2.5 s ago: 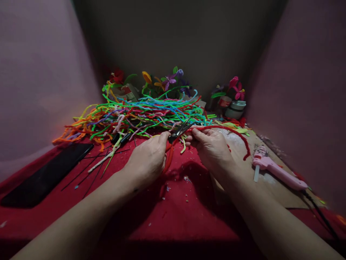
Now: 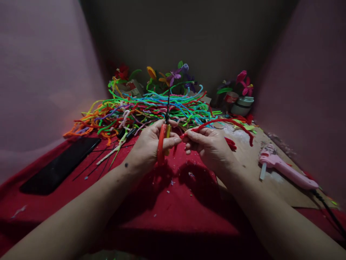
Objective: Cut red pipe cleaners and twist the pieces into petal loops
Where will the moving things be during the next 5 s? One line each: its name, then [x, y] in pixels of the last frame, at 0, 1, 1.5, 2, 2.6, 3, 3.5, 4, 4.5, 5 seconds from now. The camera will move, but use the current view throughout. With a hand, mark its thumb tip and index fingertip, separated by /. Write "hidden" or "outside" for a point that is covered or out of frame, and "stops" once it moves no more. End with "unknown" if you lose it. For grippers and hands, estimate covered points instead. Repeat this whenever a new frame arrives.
scissors with red and yellow handles: [166, 126] [167, 126] [177, 136] [177, 138] stops
red pipe cleaner: [212, 122] [209, 125] [224, 119] [226, 119] [223, 119] [222, 118] [222, 117] [217, 119] stops
left hand: [183, 138]/[179, 127] [181, 140]/[179, 128] [169, 145]/[174, 133] [171, 147]/[175, 137] [170, 148]/[175, 139] [171, 149]/[176, 141] [171, 151]/[176, 141] [168, 147]/[174, 139] [167, 146]/[172, 141] [169, 147]/[171, 145]
right hand: [188, 132]/[189, 135] [186, 134]/[185, 136] [196, 124]/[194, 128] [198, 123]/[195, 127] [197, 125]/[197, 127] [197, 125]/[197, 128] [196, 125]/[196, 128] [195, 126]/[198, 129] stops

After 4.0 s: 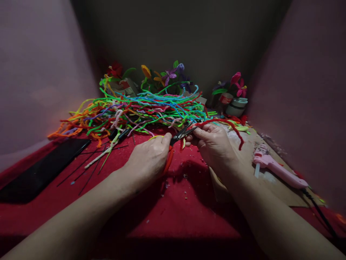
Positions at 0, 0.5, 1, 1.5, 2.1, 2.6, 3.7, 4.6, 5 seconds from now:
scissors with red and yellow handles: [173, 140] [173, 140] [174, 141] [174, 141] [174, 143] [161, 129] [160, 130] [157, 129] [156, 130]
red pipe cleaner: [212, 121] [212, 121] [211, 123] [211, 122] [211, 122] [203, 125] [202, 131] [195, 130] [190, 133]
left hand: [162, 149]/[169, 141] [161, 148]/[166, 143] [163, 149]/[166, 146] [164, 151]/[167, 147] [163, 151]/[166, 150] [179, 142]/[175, 132] [174, 146]/[176, 135] [173, 145]/[174, 133] [172, 144]/[175, 131]
right hand: [191, 128]/[193, 131] [191, 127]/[195, 132] [191, 129]/[195, 132] [189, 131]/[192, 133] [189, 130]/[194, 133] [183, 136]/[185, 136] [180, 138]/[179, 140] [179, 139]/[176, 140] [178, 138]/[178, 143]

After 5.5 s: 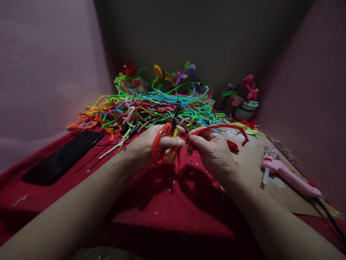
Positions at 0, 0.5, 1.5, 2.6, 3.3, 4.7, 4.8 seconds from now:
scissors with red and yellow handles: [172, 129] [161, 135] [154, 140] stops
red pipe cleaner: [207, 129] [212, 125] [188, 131] [173, 137] [166, 140] [169, 135] [169, 135]
left hand: [184, 144]/[187, 135] [162, 139]/[163, 135] [173, 119]/[178, 128] [167, 118]/[166, 125] [160, 113]/[160, 120] [154, 111]/[156, 116] [154, 111]/[157, 116]
right hand: [190, 138]/[189, 138] [220, 115]/[219, 117] [215, 118]/[209, 121] [178, 148]/[175, 150] [182, 140]/[169, 147] [177, 164]/[170, 143] [177, 156]/[170, 143]

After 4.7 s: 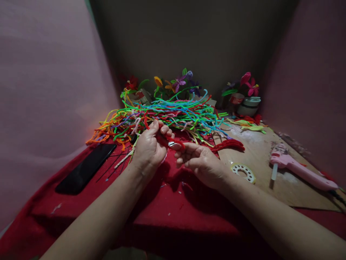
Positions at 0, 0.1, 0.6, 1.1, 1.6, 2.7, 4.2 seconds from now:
red pipe cleaner: [174, 141] [174, 141] [170, 150] [170, 143] [170, 141] [178, 133] [182, 127]
left hand: [159, 120]/[161, 125] [159, 121]/[161, 125] [161, 119]/[162, 126] [157, 117]/[160, 120] [160, 118]/[162, 121] [174, 119]/[179, 122] [189, 137]/[191, 136]
right hand: [184, 167]/[176, 149] [183, 160]/[175, 149] [177, 162]/[177, 166] [184, 149]/[183, 152] [185, 145]/[179, 150] [183, 148]/[182, 157] [187, 148]/[187, 152]

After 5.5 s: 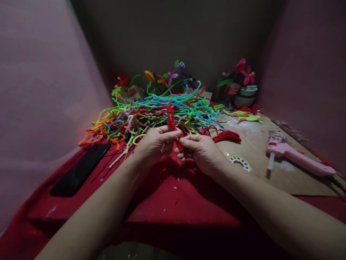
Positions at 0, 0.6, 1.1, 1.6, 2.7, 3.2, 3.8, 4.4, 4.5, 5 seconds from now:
red pipe cleaner: [173, 127] [172, 128] [173, 126] [173, 126] [185, 130] [174, 141] [171, 131] [176, 131] [176, 131] [181, 136]
left hand: [182, 133]/[180, 134] [180, 133]/[176, 136] [181, 133]/[177, 136] [181, 133]/[174, 140] [178, 141]/[178, 143] [175, 150]/[166, 151] [179, 140]/[176, 144] [178, 135]/[174, 139] [177, 134]/[175, 138] [176, 141]/[175, 146]
right hand: [179, 140]/[180, 145] [180, 142]/[180, 142] [179, 143]/[181, 148] [180, 142]/[179, 145] [181, 147]/[183, 153] [180, 151]/[177, 156] [179, 143]/[178, 149] [179, 142]/[179, 149] [179, 143]/[181, 149] [180, 142]/[178, 127]

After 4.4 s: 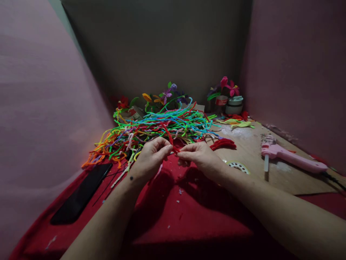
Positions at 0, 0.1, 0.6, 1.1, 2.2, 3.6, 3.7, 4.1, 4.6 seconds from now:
red pipe cleaner: [173, 144] [174, 144] [179, 148] [178, 155] [190, 155] [188, 156] [188, 156] [188, 153] [189, 153]
left hand: [175, 147]/[173, 152] [175, 146]/[173, 150] [175, 153]/[174, 158] [178, 153]/[175, 160] [190, 158]/[186, 162] [185, 156]/[182, 164] [185, 156]/[183, 164] [185, 156]/[187, 151] [184, 152]/[183, 148]
right hand: [177, 154]/[178, 161] [177, 154]/[180, 160] [177, 153]/[175, 140] [177, 161]/[182, 169] [186, 144]/[189, 146] stops

